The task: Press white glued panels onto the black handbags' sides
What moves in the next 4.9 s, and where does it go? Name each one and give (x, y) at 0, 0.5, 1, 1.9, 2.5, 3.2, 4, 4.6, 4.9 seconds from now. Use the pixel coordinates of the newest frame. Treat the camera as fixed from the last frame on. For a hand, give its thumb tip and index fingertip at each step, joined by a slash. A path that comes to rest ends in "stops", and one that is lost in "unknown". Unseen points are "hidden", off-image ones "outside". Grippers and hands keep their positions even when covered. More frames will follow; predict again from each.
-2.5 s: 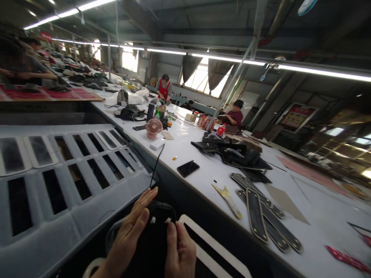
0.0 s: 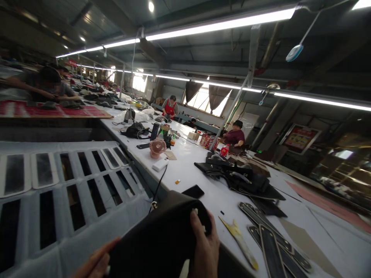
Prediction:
black handbag: (159, 239) outside outside outside outside outside outside outside outside
right hand: (194, 213)/(197, 208) (179, 223)/(183, 224) (165, 240)/(170, 242) (150, 277)/outside (171, 266)/(166, 274) (181, 277)/(178, 268) (176, 273)/(177, 250) outside outside

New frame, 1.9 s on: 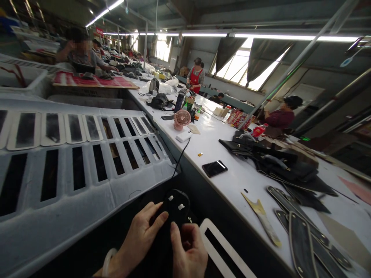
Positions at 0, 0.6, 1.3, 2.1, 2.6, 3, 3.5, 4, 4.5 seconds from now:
black handbag: (169, 230) (178, 232) (187, 242) (183, 256) (187, 263) (186, 265) (184, 272) (191, 264) (187, 259)
left hand: (166, 212)/(171, 210) (176, 214)/(179, 228) (188, 221)/(189, 203) (176, 211)/(194, 209) (181, 216)/(197, 214) (185, 219)/(199, 220) (188, 218)/(198, 216) (189, 222)/(200, 215) (189, 223)/(193, 210)
right hand: (177, 221)/(178, 233) (195, 219)/(189, 222) (206, 231)/(201, 222) (201, 227)/(202, 209) (207, 240)/(201, 237) (206, 269)/(196, 259) unknown

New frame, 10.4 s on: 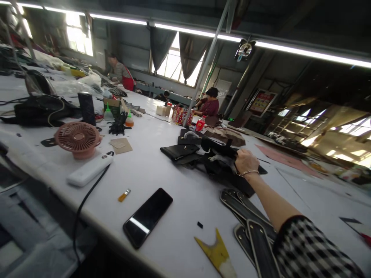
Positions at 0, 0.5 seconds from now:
black handbag with handle and beige lining: (220, 148) (228, 156)
right hand: (236, 155)/(237, 157) (275, 158)/(271, 160)

